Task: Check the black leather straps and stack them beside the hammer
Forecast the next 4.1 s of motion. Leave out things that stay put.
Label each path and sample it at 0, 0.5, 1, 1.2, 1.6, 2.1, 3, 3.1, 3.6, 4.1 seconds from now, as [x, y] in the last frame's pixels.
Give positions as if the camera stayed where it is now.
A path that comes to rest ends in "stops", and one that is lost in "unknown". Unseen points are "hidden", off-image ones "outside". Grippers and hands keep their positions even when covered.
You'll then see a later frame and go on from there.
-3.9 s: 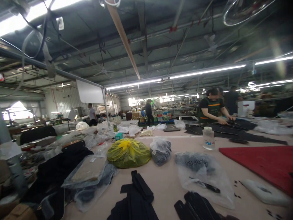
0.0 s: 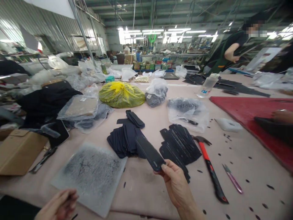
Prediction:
black leather strap: [151, 153] [152, 174] [154, 202] [164, 217] [162, 219] [162, 219] [179, 172] [175, 166] [175, 163] [175, 163]
black leather strap: hidden [144, 142] [144, 142] [144, 142] [144, 142] [144, 142] [144, 142] [144, 142] [143, 141] [150, 154]

